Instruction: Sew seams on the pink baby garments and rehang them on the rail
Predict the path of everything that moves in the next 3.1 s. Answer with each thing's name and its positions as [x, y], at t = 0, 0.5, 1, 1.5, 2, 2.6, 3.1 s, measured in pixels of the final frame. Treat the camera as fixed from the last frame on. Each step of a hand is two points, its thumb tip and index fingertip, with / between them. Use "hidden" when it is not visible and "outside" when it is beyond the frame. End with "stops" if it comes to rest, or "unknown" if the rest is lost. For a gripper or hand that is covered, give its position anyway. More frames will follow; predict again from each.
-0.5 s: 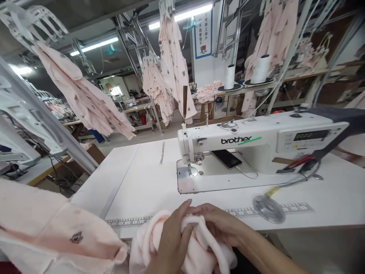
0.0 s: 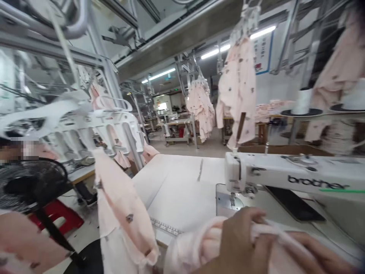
pink fleece baby garment with bear print: [220, 250] [230, 254] [233, 260] [232, 262] [236, 263] [236, 270] [232, 261]
left hand: [266, 236]/[261, 214] [233, 231]/[236, 226] [228, 198]/[231, 201] [228, 196]/[231, 197] [227, 195]/[230, 198] [226, 193]/[229, 196] [227, 192]/[229, 191]

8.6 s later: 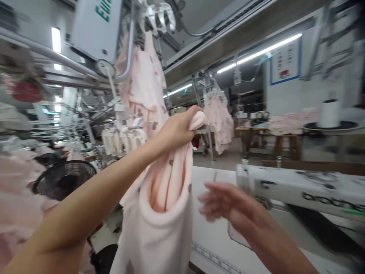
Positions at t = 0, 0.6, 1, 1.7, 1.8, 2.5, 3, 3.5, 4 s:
pink fleece baby garment with bear print: [163, 205] [238, 254] [251, 273] outside outside outside [248, 270] [248, 269] [250, 267]
left hand: [195, 131]/[202, 117] [204, 214]/[205, 208] [266, 246]/[270, 250] [257, 267]/[263, 244] [254, 266]/[261, 249] [241, 240]/[241, 230] [248, 228]/[250, 231] [244, 216]/[247, 219] [243, 211]/[246, 215]
right hand: [225, 219]/[206, 198] [273, 239]/[273, 253] [282, 271]/outside [274, 259]/[275, 271] [265, 256]/[273, 269] [263, 256]/[265, 260] [259, 231]/[263, 245] [258, 222]/[258, 225] [261, 220]/[263, 225]

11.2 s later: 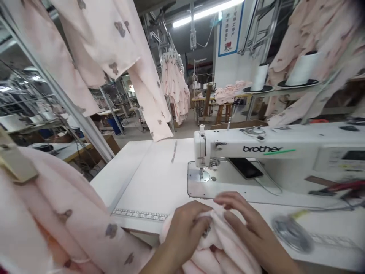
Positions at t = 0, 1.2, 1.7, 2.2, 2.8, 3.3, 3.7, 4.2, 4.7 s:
pink fleece baby garment with bear print: [208, 245] [192, 229] [195, 219] [199, 221] [201, 214] [202, 212] [202, 205] [202, 210] [203, 215]
left hand: [205, 219]/[216, 215] [213, 242]/[208, 207] [195, 219]/[196, 198] [199, 203]/[203, 198] [199, 177]/[200, 179] [199, 174]/[200, 177] [197, 173]/[199, 175] [197, 173]/[199, 173] [198, 171]/[198, 171]

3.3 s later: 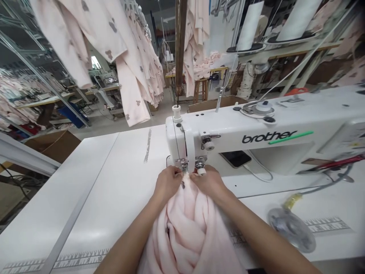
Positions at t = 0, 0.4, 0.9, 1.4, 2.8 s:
pink fleece baby garment with bear print: [188, 228] [187, 217] [188, 223] [190, 230] [187, 221]
left hand: [179, 175]/[181, 178] [177, 173]/[180, 175] [177, 172]/[179, 172] [177, 169]/[178, 168] [177, 172]/[178, 172]

